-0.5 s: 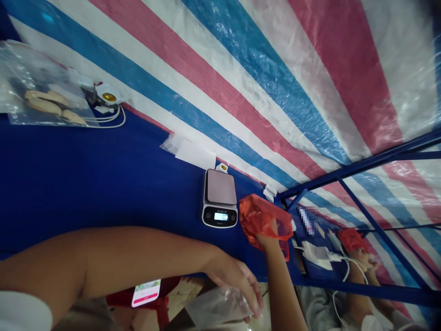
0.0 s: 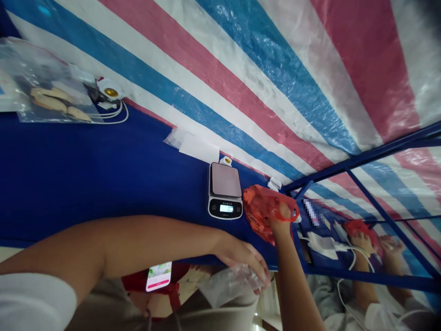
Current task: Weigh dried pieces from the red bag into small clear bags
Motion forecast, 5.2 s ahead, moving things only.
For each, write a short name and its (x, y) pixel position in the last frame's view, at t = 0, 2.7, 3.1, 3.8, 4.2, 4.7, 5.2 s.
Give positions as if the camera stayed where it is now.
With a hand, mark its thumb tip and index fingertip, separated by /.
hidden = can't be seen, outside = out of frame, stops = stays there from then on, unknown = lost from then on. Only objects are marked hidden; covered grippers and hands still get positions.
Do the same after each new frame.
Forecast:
small clear zip bag: (229, 285) (230, 301) (230, 296) (235, 282) (233, 283) (235, 278) (232, 277)
handful of pale dried slices: hidden hidden hidden hidden hidden (283, 259) (262, 260)
left hand: (269, 288)/(268, 282) (262, 321)/(265, 301) (261, 307)/(273, 283) (253, 300)/(272, 275) (263, 296)/(272, 277) (264, 285)/(270, 265) (259, 295)/(266, 271)
right hand: (269, 203)/(269, 202) (267, 257)/(265, 250) (275, 270)/(270, 260) (281, 226)/(279, 219) (264, 220)/(268, 225) (278, 256)/(282, 247) (259, 264)/(268, 265)

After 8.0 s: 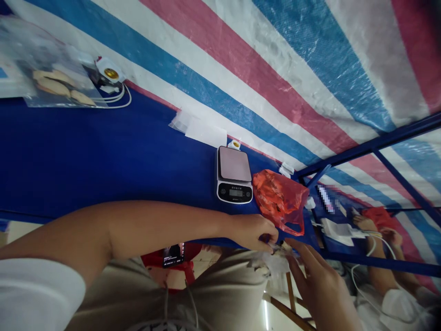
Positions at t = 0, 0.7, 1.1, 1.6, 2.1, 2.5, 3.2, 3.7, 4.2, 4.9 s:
small clear zip bag: (274, 263) (272, 264) (276, 260) (276, 249) (282, 214) (241, 169) stops
handful of pale dried slices: hidden hidden hidden hidden (276, 222) (237, 165) stops
left hand: (272, 254)/(269, 247) (277, 253)/(273, 251) (277, 248)/(280, 247) (286, 257)/(285, 233) (272, 218)/(275, 206) (229, 115)/(227, 115) (219, 132)/(199, 137) (204, 129)/(204, 145) (198, 140)/(198, 145) (201, 144)/(203, 149)
right hand: (293, 257)/(286, 241) (298, 267)/(284, 247) (295, 268)/(286, 254) (299, 259)/(293, 254) (313, 216)/(307, 217) (267, 178)/(261, 178) (265, 212)/(267, 235) (270, 216)/(269, 237) (284, 218)/(274, 223) (286, 204)/(296, 198)

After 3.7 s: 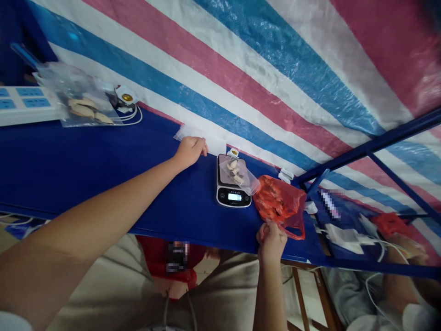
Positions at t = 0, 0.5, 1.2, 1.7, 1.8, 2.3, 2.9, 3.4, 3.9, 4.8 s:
dark dried piece: hidden hidden hidden hidden hidden hidden (288, 206) (282, 220) (263, 207) hidden
left hand: (204, 139)/(205, 154) (199, 149)/(199, 153) (202, 153)/(203, 157) (202, 153)/(204, 157) (202, 153)/(204, 158) (203, 154)/(204, 158) (204, 155)/(205, 159) (203, 155)/(206, 160) (213, 155)/(215, 155) (213, 146)/(214, 148)
right hand: (267, 219)/(268, 240) (281, 221)/(273, 226) (284, 208)/(294, 201) (287, 204)/(285, 213) (278, 205)/(279, 209) (279, 202)/(281, 201) (285, 205)/(287, 207) (281, 214)/(281, 216) (265, 205)/(267, 207) (253, 206)/(254, 207)

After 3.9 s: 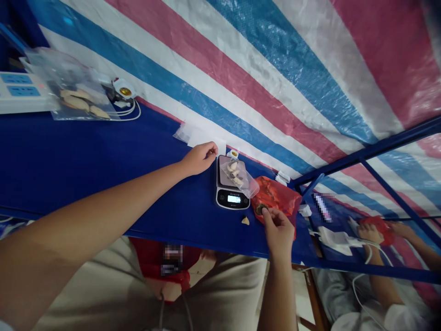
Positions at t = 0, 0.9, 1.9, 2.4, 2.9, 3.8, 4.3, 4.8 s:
small tan dried piece: (245, 221) (245, 221) hidden hidden hidden (256, 206) (243, 174) (243, 174)
left hand: (214, 156)/(217, 156) (214, 147)/(215, 149) (213, 147)/(213, 150) (214, 149)/(213, 151) (215, 150)/(215, 152) (220, 156)/(220, 157) (215, 149)/(215, 150) (216, 144)/(196, 147)
right hand: (264, 208)/(266, 210) (252, 208)/(253, 210) (258, 220)/(258, 217) (255, 219)/(255, 217) (256, 220)/(256, 217) (262, 207)/(261, 205) (266, 188)/(262, 189) (258, 211)/(264, 234)

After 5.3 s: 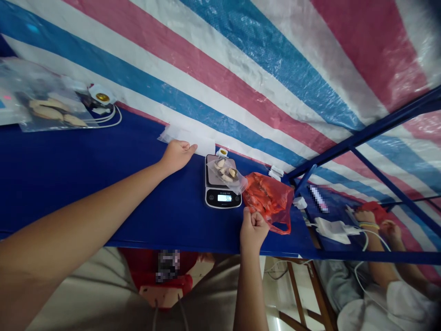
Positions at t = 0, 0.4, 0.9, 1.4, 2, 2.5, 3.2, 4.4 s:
small clear zip bag: (227, 173) (227, 173) (227, 173) (226, 174) (226, 171) (227, 174) (227, 174) (236, 175)
handful of pale dried slices: (223, 169) (223, 169) (223, 169) (221, 171) (221, 168) (221, 169) (221, 169) (229, 181)
small tan dried piece: (233, 172) (233, 172) (232, 172) (252, 197) hidden hidden hidden hidden
left hand: (196, 146)/(180, 154) (195, 142)/(194, 154) (191, 146)/(187, 160) (213, 165)/(217, 162) (212, 163)/(214, 161) (196, 146)/(198, 146) (193, 144)/(195, 144) (195, 146)/(197, 147)
right hand: (247, 208)/(254, 228) (253, 207)/(244, 223) (234, 176)/(238, 175) (249, 192)/(253, 198) (239, 176)/(238, 177) (247, 200)/(246, 198) (249, 200)/(248, 199) (247, 155)/(251, 163)

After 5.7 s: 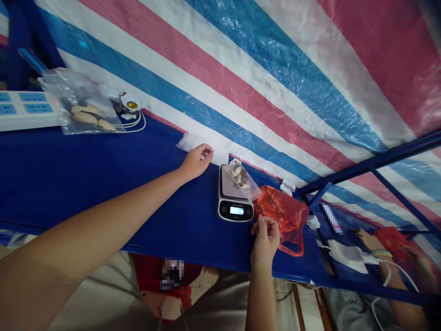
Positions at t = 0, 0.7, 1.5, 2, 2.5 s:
small clear zip bag: (242, 179) (242, 179) (229, 142) (125, 104) (125, 104)
handful of pale dried slices: (238, 176) (238, 176) (227, 146) (125, 110) (125, 110)
left hand: (211, 154)/(212, 153) (216, 158)/(201, 163) (209, 160)/(203, 163) (210, 161)/(204, 164) (213, 165)/(210, 169)
right hand: (261, 216)/(262, 223) (266, 218)/(269, 236) (235, 116)/(232, 102) (165, 90)/(165, 84) (195, 139)/(197, 140)

